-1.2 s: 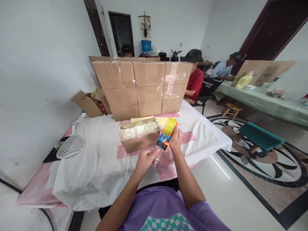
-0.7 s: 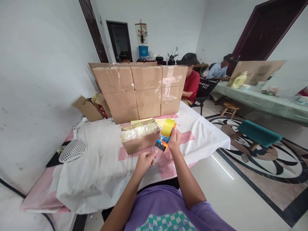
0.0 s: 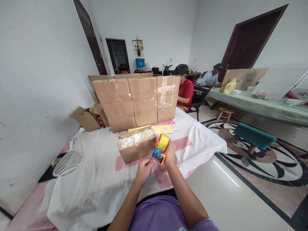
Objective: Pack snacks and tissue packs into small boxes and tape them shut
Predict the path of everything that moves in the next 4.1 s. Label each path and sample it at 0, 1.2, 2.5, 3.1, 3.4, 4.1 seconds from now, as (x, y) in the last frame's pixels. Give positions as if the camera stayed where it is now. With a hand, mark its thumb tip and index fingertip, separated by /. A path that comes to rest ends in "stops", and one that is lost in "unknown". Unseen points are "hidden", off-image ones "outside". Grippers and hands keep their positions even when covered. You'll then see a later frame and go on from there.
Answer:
orange and blue tape dispenser: (161, 149) hidden (167, 152) (180, 135) (173, 133) (172, 133)
strip of clear tape: hidden hidden (161, 167) (144, 160) (138, 156) (139, 157)
left hand: (155, 159)/(155, 167) (162, 161)/(156, 169) (162, 162)/(159, 172) (147, 160)/(145, 159) (141, 155)/(139, 150) (141, 160)/(139, 152)

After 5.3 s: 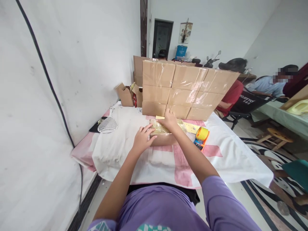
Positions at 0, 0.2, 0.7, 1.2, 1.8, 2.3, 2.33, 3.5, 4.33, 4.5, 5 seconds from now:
small cardboard box with yellowish tape: (163, 134) (166, 132) (159, 132) (152, 134) (150, 138) (151, 142) stops
left hand: (155, 135)/(155, 130) (154, 135)/(154, 131) (146, 136)/(146, 131) (137, 135)/(135, 133) (135, 133)/(134, 133) (136, 134)/(137, 133) stops
right hand: (158, 120)/(163, 113) (181, 115)/(182, 114) (197, 121)/(195, 122) (178, 123)/(179, 122) (178, 125)/(177, 122) (179, 127)/(175, 123) (179, 127)/(175, 123) (179, 126)/(178, 124) stops

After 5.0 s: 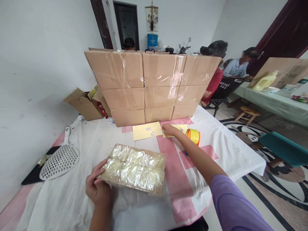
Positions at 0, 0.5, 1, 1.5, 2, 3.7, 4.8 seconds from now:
small cardboard box with yellowish tape: (134, 170) (131, 169) (128, 165) (127, 164) (127, 164) (183, 160) (208, 113)
small white sticker: (163, 129) (169, 135) (166, 173) (163, 178) hidden hidden (213, 118)
left hand: (99, 178)/(103, 172) (99, 179)/(104, 171) (99, 181)/(102, 172) (98, 181)/(102, 171) (100, 181)/(103, 172) (193, 150)/(185, 137) (59, 123)/(57, 124)
right hand: (166, 133)/(164, 132) (169, 135)/(169, 136) (170, 172)/(167, 172) (165, 178)/(164, 178) (163, 184)/(157, 175) (227, 206)/(259, 177) (176, 109)/(181, 101)

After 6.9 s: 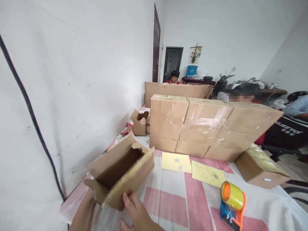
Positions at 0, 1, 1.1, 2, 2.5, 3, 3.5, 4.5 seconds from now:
small cardboard box with notched flaps: (122, 172) (161, 181) (160, 180) (168, 206) (161, 194) (164, 198) (164, 193) (165, 196)
green and white pack: hidden hidden hidden (158, 188) (162, 205) (162, 197) (165, 198) (172, 199)
right hand: (118, 228)/(120, 194) outside/(152, 205) outside/(153, 205) (167, 208)/(166, 194) (178, 199)/(174, 190) (182, 210)/(177, 202) (184, 215)/(178, 210) (202, 225)/(187, 196)

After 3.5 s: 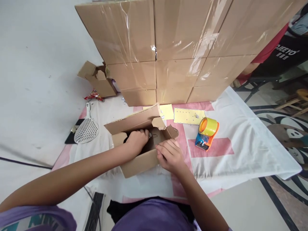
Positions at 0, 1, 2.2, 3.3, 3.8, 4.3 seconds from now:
orange and blue tape dispenser: (206, 133) (206, 133) (206, 133) (206, 133) (207, 136) (200, 141)
small cardboard box with notched flaps: (140, 141) (140, 141) (143, 135) hidden (139, 136) (138, 137)
left hand: (144, 139)/(145, 135) (123, 182)/(128, 144) (144, 145)/(141, 132) unknown
right hand: (160, 152)/(154, 150) (172, 157)/(162, 138) (169, 133)/(161, 129) (184, 136)/(193, 124) (213, 131)/(213, 126) (205, 139)/(199, 135)

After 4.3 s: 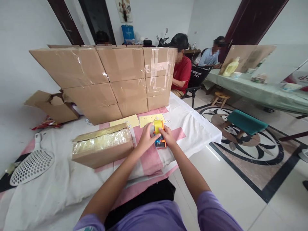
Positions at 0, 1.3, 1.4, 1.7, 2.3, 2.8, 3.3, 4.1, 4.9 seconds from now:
orange and blue tape dispenser: (159, 133) (166, 130) (166, 129) (166, 130) (163, 138) (165, 145) (166, 149) (173, 146) (174, 152)
left hand: (159, 134)/(155, 125) (159, 142)/(158, 149) (158, 143)/(157, 150) (156, 145)/(153, 153) (155, 150)/(154, 157) (157, 158)/(156, 165) (158, 162)/(158, 168) (163, 162)/(163, 164) (162, 169)/(163, 172)
right hand: (159, 128)/(156, 128) (173, 120)/(165, 123) (173, 119)/(165, 123) (166, 121)/(163, 125) (172, 126)/(166, 130) (176, 132)/(168, 134) (180, 135)/(172, 139) (188, 135)/(179, 137) (191, 141)/(184, 142)

